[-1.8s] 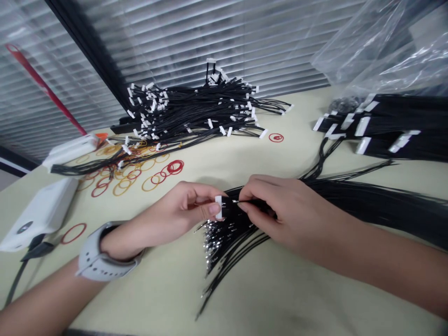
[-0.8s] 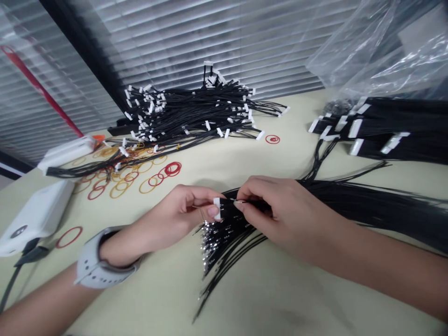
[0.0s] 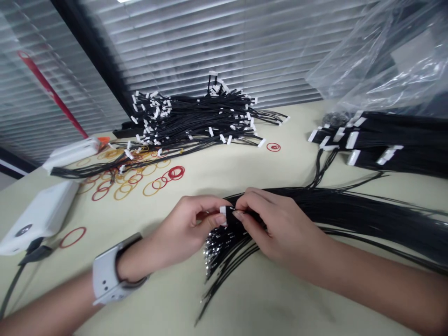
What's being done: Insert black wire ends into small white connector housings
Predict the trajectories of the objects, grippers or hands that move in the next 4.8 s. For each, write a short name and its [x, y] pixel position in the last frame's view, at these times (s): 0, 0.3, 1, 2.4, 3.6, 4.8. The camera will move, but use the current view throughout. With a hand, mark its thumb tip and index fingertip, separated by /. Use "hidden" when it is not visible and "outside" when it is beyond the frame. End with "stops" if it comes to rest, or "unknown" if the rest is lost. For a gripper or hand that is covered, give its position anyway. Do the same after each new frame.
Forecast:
black wire harness with white connector: [225, 216] [224, 215] [223, 207] [225, 208] [227, 212] [218, 195]
left hand: [228, 215]/[235, 219] [228, 215]/[237, 217] [228, 208]/[236, 206] [230, 208]/[241, 209] [230, 213]/[241, 215] [221, 195]/[228, 197]
right hand: [243, 211]/[241, 219] [242, 212]/[238, 219] [242, 205]/[243, 214] [251, 206]/[246, 200] [251, 213]/[247, 205] [246, 212]/[237, 202]

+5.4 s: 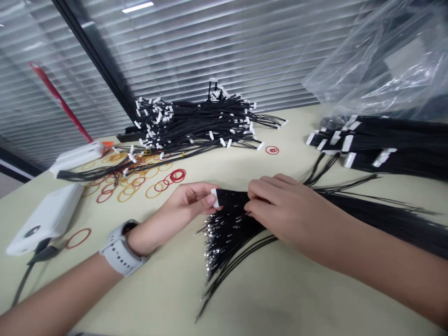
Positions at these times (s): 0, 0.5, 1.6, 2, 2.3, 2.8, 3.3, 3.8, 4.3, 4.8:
black wire harness with white connector: [216, 198] [219, 200] [224, 209] [226, 211] [227, 217] [218, 195] [218, 194] [218, 193] [220, 195] [214, 210]
single black wire with metal tip: [246, 209] [237, 200] [237, 204] [237, 205] [235, 213] hidden hidden hidden hidden hidden
left hand: [221, 196]/[229, 195] [223, 200]/[229, 202] [227, 210]/[235, 209] [230, 210]/[236, 211] [232, 219]/[237, 222] [225, 199]/[231, 196] unknown
right hand: [258, 209]/[257, 219] [245, 200]/[236, 207] [245, 201]/[241, 207] [243, 204]/[239, 211] [242, 208]/[235, 214] [266, 213]/[252, 193] outside outside [435, 160]/outside [268, 197]/[257, 160]

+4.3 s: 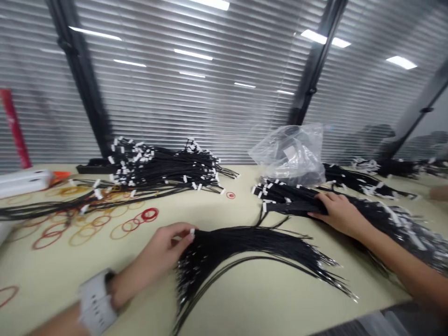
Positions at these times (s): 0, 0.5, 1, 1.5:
black wire harness with white connector: [194, 232] [189, 246] [184, 252] [184, 252]
black wire harness with white connector: [28, 213] [28, 213] [17, 223] outside
left hand: [196, 233]/[199, 234] [189, 257]/[198, 227] [62, 195]/[58, 190] outside
right hand: [309, 209]/[314, 200] [228, 233]/[221, 205] [201, 260]/[195, 240] [197, 257]/[194, 240]

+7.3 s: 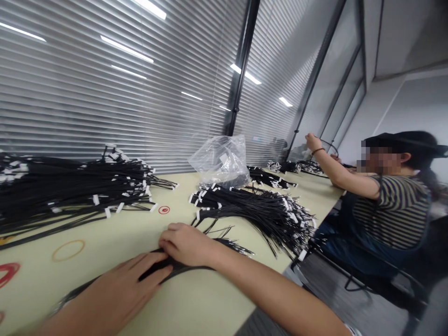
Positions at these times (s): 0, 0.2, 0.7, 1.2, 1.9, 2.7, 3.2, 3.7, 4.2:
black wire harness with white connector: hidden hidden hidden hidden [174, 247] [171, 244] [168, 238] [158, 235] [158, 236]
bundle of loose black wires: [165, 264] [164, 267] [159, 268] [158, 265] [139, 275] [131, 281] [136, 278] stops
right hand: [162, 243]/[163, 249] [163, 243]/[161, 249] [180, 269]/[174, 257] [176, 262]/[175, 254] [187, 235]/[186, 236] [192, 225]/[197, 227] [192, 212]/[191, 208] [195, 204]/[195, 198] [197, 202]/[195, 197]

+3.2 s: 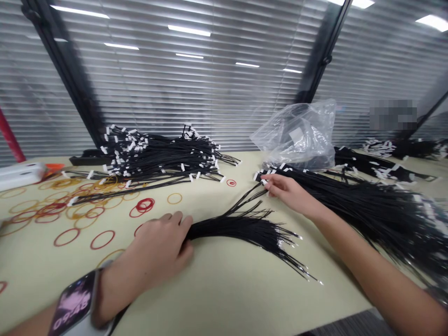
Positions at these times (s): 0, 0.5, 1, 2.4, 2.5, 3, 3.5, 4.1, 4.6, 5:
black wire harness with white connector: [238, 203] [233, 199] [232, 199] [233, 203] [232, 202] [231, 203] [232, 204] [233, 206] [214, 213] [204, 204]
left hand: [187, 237]/[185, 233] [194, 225]/[188, 228] [196, 224]/[192, 229] [194, 223]/[190, 229] [194, 223]/[189, 230] [192, 225]/[188, 232] [192, 227]/[187, 232] [190, 223]/[192, 228] [179, 220]/[188, 218] [164, 221]/[177, 205]
right hand: [264, 184]/[260, 180] [272, 176]/[269, 170] [273, 175]/[269, 169] [267, 181]/[268, 177] [267, 181]/[268, 177] [267, 181]/[268, 178] [266, 182]/[267, 179] [264, 186]/[267, 182] [260, 178]/[261, 175] [254, 167]/[257, 167]

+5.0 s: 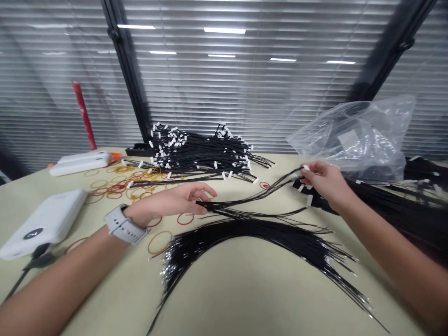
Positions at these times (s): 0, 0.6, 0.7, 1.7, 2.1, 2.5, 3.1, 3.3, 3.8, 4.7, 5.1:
black wire harness with white connector: [242, 201] [231, 212] [229, 212] [230, 209] [231, 209] [231, 211] [220, 211] stops
single black wire with metal tip: hidden hidden hidden [221, 249] [222, 246] [222, 247] [223, 237] [222, 240] [221, 244] [242, 253] [244, 253]
left hand: [209, 210]/[219, 198] [205, 211]/[214, 199] [207, 215]/[216, 201] [211, 212]/[220, 199] [211, 216]/[220, 200] [212, 223]/[224, 204] [214, 221]/[224, 202] [218, 216]/[221, 210] [216, 201]/[214, 216] [214, 204]/[211, 213] [216, 208]/[212, 217]
right hand: [298, 169]/[300, 169] [233, 249]/[222, 250] [234, 245]/[222, 241] [229, 235]/[226, 243] [229, 235]/[228, 243] [229, 236]/[228, 244] [231, 235]/[225, 241] [231, 238]/[224, 243] [230, 240]/[224, 245] [236, 224]/[234, 230] [236, 222]/[235, 229]

